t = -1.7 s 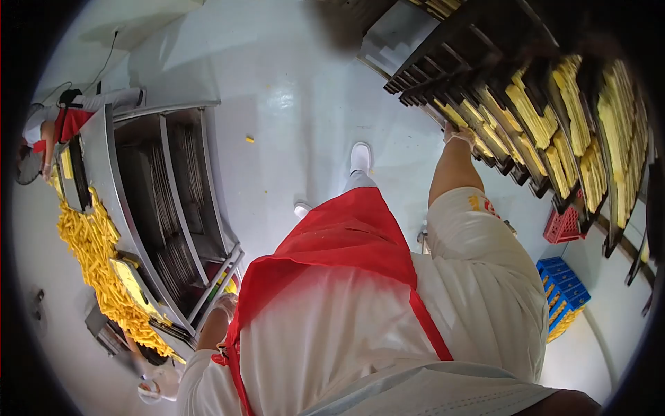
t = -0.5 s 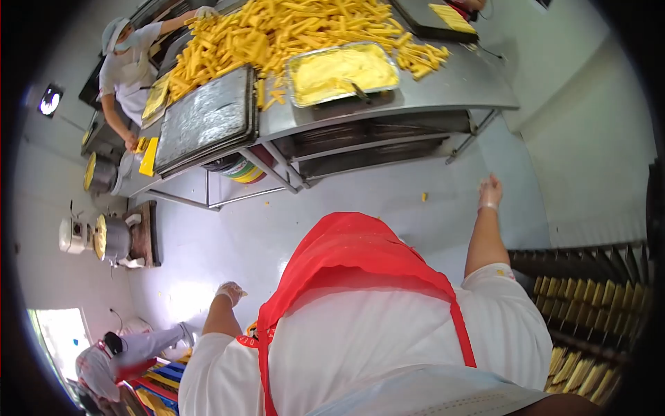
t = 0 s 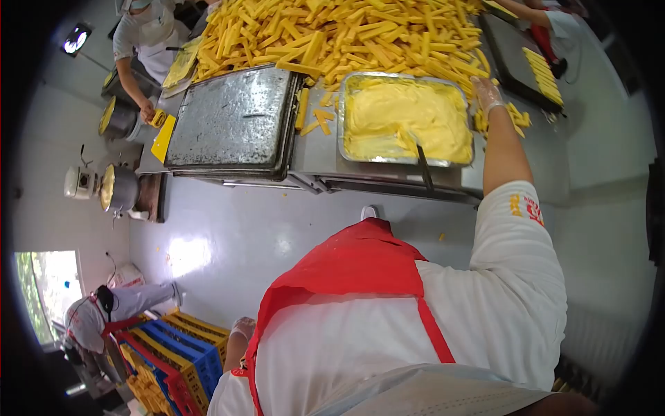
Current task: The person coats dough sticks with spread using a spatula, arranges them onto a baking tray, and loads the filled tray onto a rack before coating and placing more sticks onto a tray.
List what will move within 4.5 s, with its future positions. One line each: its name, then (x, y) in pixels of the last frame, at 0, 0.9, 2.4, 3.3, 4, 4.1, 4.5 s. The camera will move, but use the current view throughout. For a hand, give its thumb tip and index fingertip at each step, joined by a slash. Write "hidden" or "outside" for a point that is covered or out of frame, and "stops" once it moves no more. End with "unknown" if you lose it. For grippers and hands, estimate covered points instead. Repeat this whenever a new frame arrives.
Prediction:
black-handled spatula: (422, 162) (422, 162) (422, 124) (450, 136) (416, 136) (425, 128) (456, 123)
bunch of yellow dough sticks: (462, 71) (339, 52) (351, 61) stops
yellow dough stick: hidden hidden (384, 146) (228, 105) (169, 144) stops
yellow dough stick: hidden hidden hidden hidden (359, 82) (365, 81) (378, 90)
left hand: (255, 328)/(257, 325) (207, 274)/(205, 268) (365, 138)/(367, 123) (220, 129)/(215, 128) (307, 102)/(307, 89) (353, 93)/(354, 79) (377, 87)/(382, 70)
right hand: (474, 78)/(477, 78) (355, 19)/(363, 17) (416, 115)/(422, 121) (434, 124)/(440, 130) (401, 127)/(405, 127) (410, 124)/(414, 123) (442, 121)/(448, 119)

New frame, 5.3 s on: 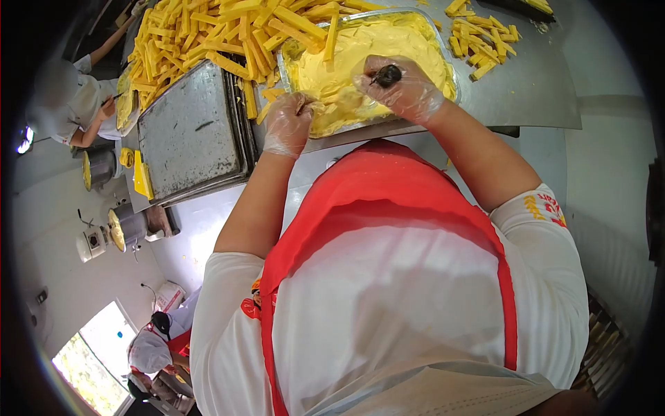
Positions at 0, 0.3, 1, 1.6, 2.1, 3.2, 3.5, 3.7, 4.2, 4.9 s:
black-handled spatula: (378, 79) (378, 71) (413, 78) (390, 86) (366, 109) (419, 46) (376, 69) (385, 64) (383, 66) (386, 75)
yellow dough stick: (335, 102) (341, 112) (276, 100) (149, 178) stops
yellow dough stick: (331, 37) (331, 37) hidden hidden (326, 24) (333, 90) (337, 102) (337, 110) (335, 110) (145, 169)
left hand: (307, 109)/(305, 102) (315, 113)/(315, 105) (239, 128)/(236, 123) (150, 197)/(145, 197) (324, 28)/(319, 18) (310, 118)/(306, 99) (316, 120)/(312, 107) (310, 124)/(308, 108) (317, 118)/(310, 105) (150, 185)/(148, 187)
right hand: (365, 76)/(376, 73) (363, 67)/(379, 67) (394, 75)/(403, 81) (371, 80)/(378, 82) (359, 102)/(367, 101) (396, 49)/(403, 50) (367, 67)/(379, 68) (368, 62)/(381, 64) (362, 68)/(376, 68) (370, 72)/(382, 73)

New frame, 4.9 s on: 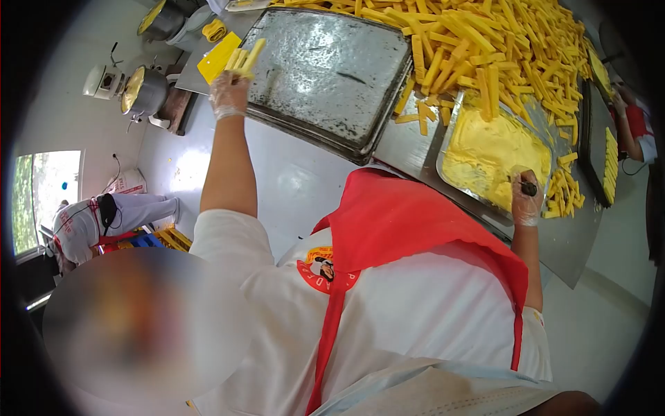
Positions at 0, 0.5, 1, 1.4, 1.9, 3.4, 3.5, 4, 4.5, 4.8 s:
black-handled spatula: (524, 186) (508, 188) (512, 192) (540, 196) (546, 196) (528, 185) (529, 182) (491, 181) (539, 193) (541, 203)
yellow dough stick: hidden hidden (493, 90) (492, 140) (486, 168) (273, 55) (257, 63) (255, 73) stops
yellow dough stick: hidden hidden hidden hidden hidden hidden hidden hidden (482, 98) (494, 49)
left hand: (248, 76)/(241, 76) (322, 64)/(317, 48) (478, 75)/(484, 75) (487, 126)/(497, 124) (477, 163)/(485, 157) (271, 75)/(265, 69) (249, 80)/(241, 73) (431, 85)/(438, 69) (458, 99)/(456, 87) (478, 48)/(479, 36)
right hand: (517, 175)/(522, 182) (501, 174)/(506, 180) (508, 186)/(511, 186) (532, 191)/(535, 193) (540, 185)/(541, 188) (522, 174)/(524, 181) (522, 171)/(524, 179) (490, 170)/(496, 174) (528, 186)/(532, 188) (535, 196)/(537, 198)

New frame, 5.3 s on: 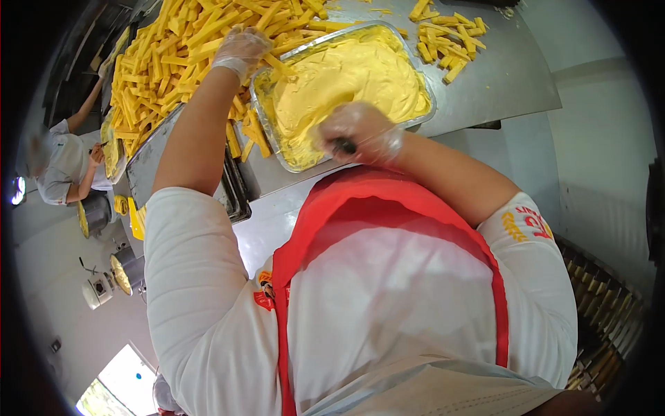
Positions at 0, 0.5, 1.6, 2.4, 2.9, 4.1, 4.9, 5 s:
black-handled spatula: (342, 145) (382, 86) (373, 99) (317, 113) (369, 86) (369, 105) (336, 117) (327, 124)
yellow dough stick: (279, 66) (320, 117) (214, 144) (159, 217) stops
yellow dough stick: hidden hidden hidden (210, 107) (199, 116) (324, 121) (163, 214) (163, 214)
left hand: (253, 49)/(265, 44) (290, 134)/(295, 116) (209, 181)/(204, 178) (184, 113)/(188, 100) (177, 125)/(177, 110) (296, 141)/(288, 132) (157, 166)/(150, 161) (169, 124)/(165, 115)
right hand: (338, 139)/(340, 136) (368, 87)/(374, 82) (355, 95)/(368, 96) (305, 115)/(310, 113) (350, 88)/(360, 86) (351, 105)/(367, 108) (323, 113)/(331, 112) (316, 120)/(323, 117)

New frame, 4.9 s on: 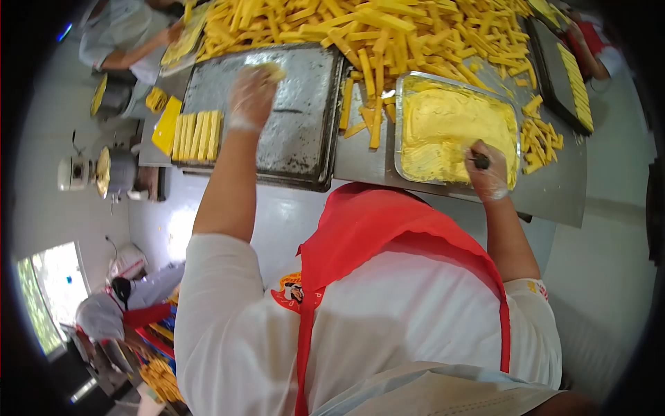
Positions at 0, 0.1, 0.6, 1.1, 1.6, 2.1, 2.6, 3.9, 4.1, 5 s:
black-handled spatula: (477, 160) (469, 161) (497, 154) (521, 163) (509, 162) (495, 174) (499, 156) (502, 165) (520, 161) (511, 154)
yellow dough stick: hidden hidden (332, 42) (445, 154) (449, 155) (434, 158) (230, 122) (223, 134) stops
yellow dough stick: hidden hidden hidden hidden hidden hidden hidden (444, 134) (447, 148) (424, 143)
left hand: (272, 81)/(266, 70) (315, 53)/(314, 41) (324, 34)/(329, 25) (434, 156)/(436, 141) (434, 170)/(440, 162) (436, 158)/(429, 143) (228, 147)/(220, 144) (430, 133)/(437, 122) (434, 157)/(438, 142) (400, 158)/(394, 147)
right hand: (468, 151)/(476, 154) (461, 152)/(470, 154) (480, 148)/(483, 151) (510, 154)/(512, 157) (500, 155)/(501, 159) (489, 162)/(492, 166) (490, 148)/(493, 152) (495, 161)/(499, 160) (512, 153)/(516, 155) (500, 146)/(501, 151)

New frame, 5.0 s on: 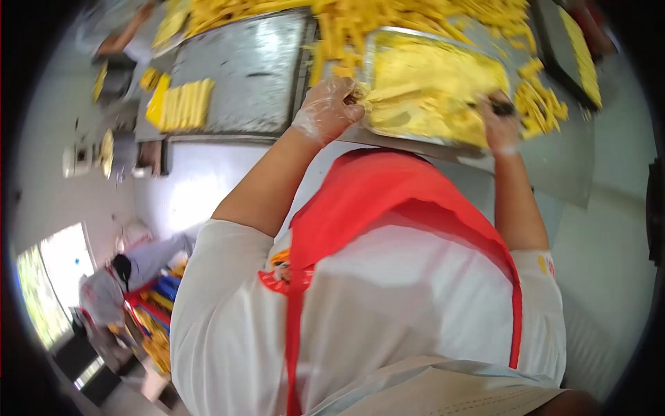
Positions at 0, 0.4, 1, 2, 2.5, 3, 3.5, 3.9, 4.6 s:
black-handled spatula: (494, 106) (474, 102) (396, 107) (500, 108) (482, 112) (486, 115) (478, 105) (472, 106) (496, 110)
yellow dough stick: (390, 94) (208, 100) stops
yellow dough stick: hidden hidden hidden (423, 106) (427, 116) (380, 89) (218, 101) stops
yellow dough stick: hidden hidden hidden hidden hidden hidden hidden (296, 1) (419, 97)
left hand: (356, 107)/(352, 97) (200, 120)/(193, 119) (344, 3)/(350, 5) (403, 115)/(404, 101) (405, 128)/(411, 123) (341, 103)/(337, 96) (197, 106)/(194, 98) outside (397, 96)/(404, 79)
right hand: (479, 97)/(483, 103) (461, 91)/(468, 97) (397, 101)/(400, 98) (488, 100)/(493, 104) (471, 104)/(476, 110) (472, 106)/(479, 112) (465, 95)/(471, 99) (462, 94)/(468, 99) (481, 96)/(486, 101)

